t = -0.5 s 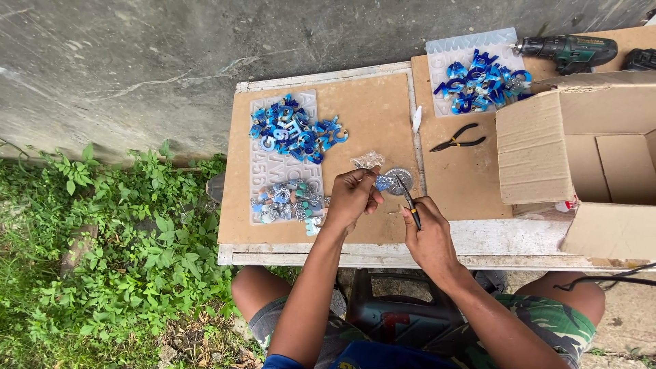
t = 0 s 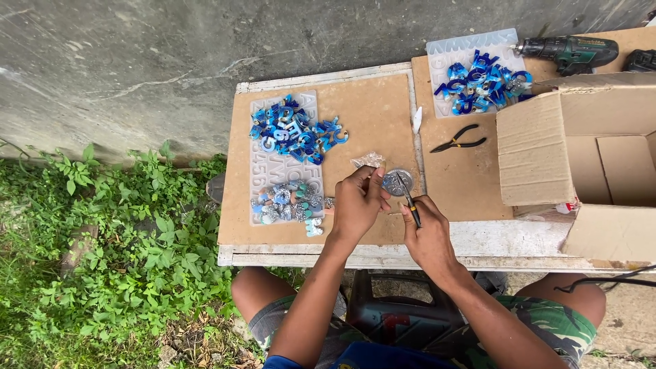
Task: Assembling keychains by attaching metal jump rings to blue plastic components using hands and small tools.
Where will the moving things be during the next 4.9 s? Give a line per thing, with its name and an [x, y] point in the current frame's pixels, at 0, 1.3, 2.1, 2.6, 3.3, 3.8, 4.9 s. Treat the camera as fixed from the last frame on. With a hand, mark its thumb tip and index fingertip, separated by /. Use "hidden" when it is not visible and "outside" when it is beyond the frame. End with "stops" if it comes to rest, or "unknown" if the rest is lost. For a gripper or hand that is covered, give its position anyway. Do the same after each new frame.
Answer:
blue glittery resin letter: hidden [388, 180] [380, 178] [389, 182] [373, 167] [377, 170] [379, 175]
black and yellow needle-nose pliers: [410, 202] [414, 200] [414, 201] [412, 201] [414, 201] [417, 199] [423, 194]
left hand: [379, 171]/[388, 181] [399, 196]/[390, 166] [373, 164]/[382, 193] [388, 185]/[393, 179] [368, 167]/[373, 161] [371, 168]/[378, 158] [370, 171]/[379, 166]
right hand: [403, 205]/[408, 220] [407, 201]/[407, 218] [407, 201]/[408, 218] [406, 204]/[407, 223] [407, 204]/[407, 220] [412, 203]/[409, 223] [437, 203]/[443, 231]

